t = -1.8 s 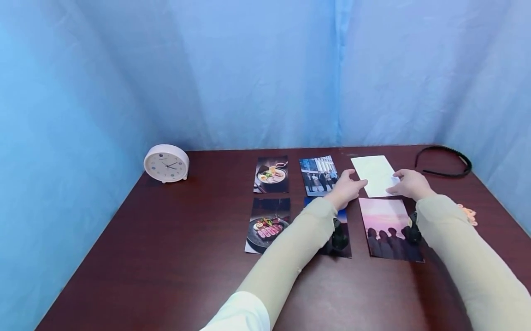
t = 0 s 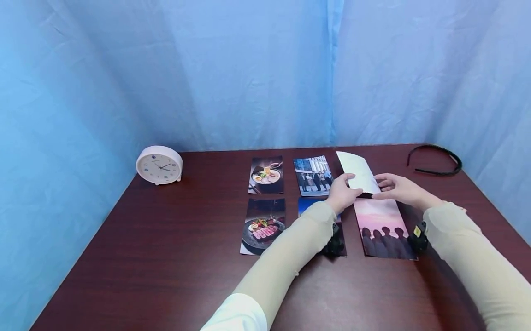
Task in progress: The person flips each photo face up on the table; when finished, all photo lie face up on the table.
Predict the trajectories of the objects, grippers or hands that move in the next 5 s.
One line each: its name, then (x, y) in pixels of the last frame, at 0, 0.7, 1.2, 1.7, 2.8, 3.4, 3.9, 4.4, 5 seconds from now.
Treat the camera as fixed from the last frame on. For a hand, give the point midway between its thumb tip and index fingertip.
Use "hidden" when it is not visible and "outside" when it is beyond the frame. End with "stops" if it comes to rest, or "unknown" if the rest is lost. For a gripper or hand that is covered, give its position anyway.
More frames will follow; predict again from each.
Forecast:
family portrait photo: (358, 173) (360, 171) (369, 145) (351, 144) (330, 172) (331, 171) (339, 160) (344, 159) (359, 157)
left hand: (362, 182) (357, 172) (343, 170) (334, 162) (311, 168) (314, 173) (327, 179) (332, 172) (349, 172)
right hand: (374, 187) (385, 168) (398, 149) (377, 157) (354, 174) (344, 181) (351, 172) (364, 180) (381, 173)

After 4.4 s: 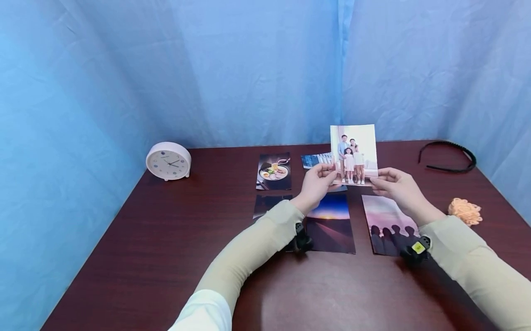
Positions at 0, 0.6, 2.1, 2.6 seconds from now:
family portrait photo: (353, 155) (369, 153) (369, 172) hidden
left hand: (341, 169) (358, 169) (360, 186) unknown
right hand: (374, 177) (392, 170) (393, 184) unknown

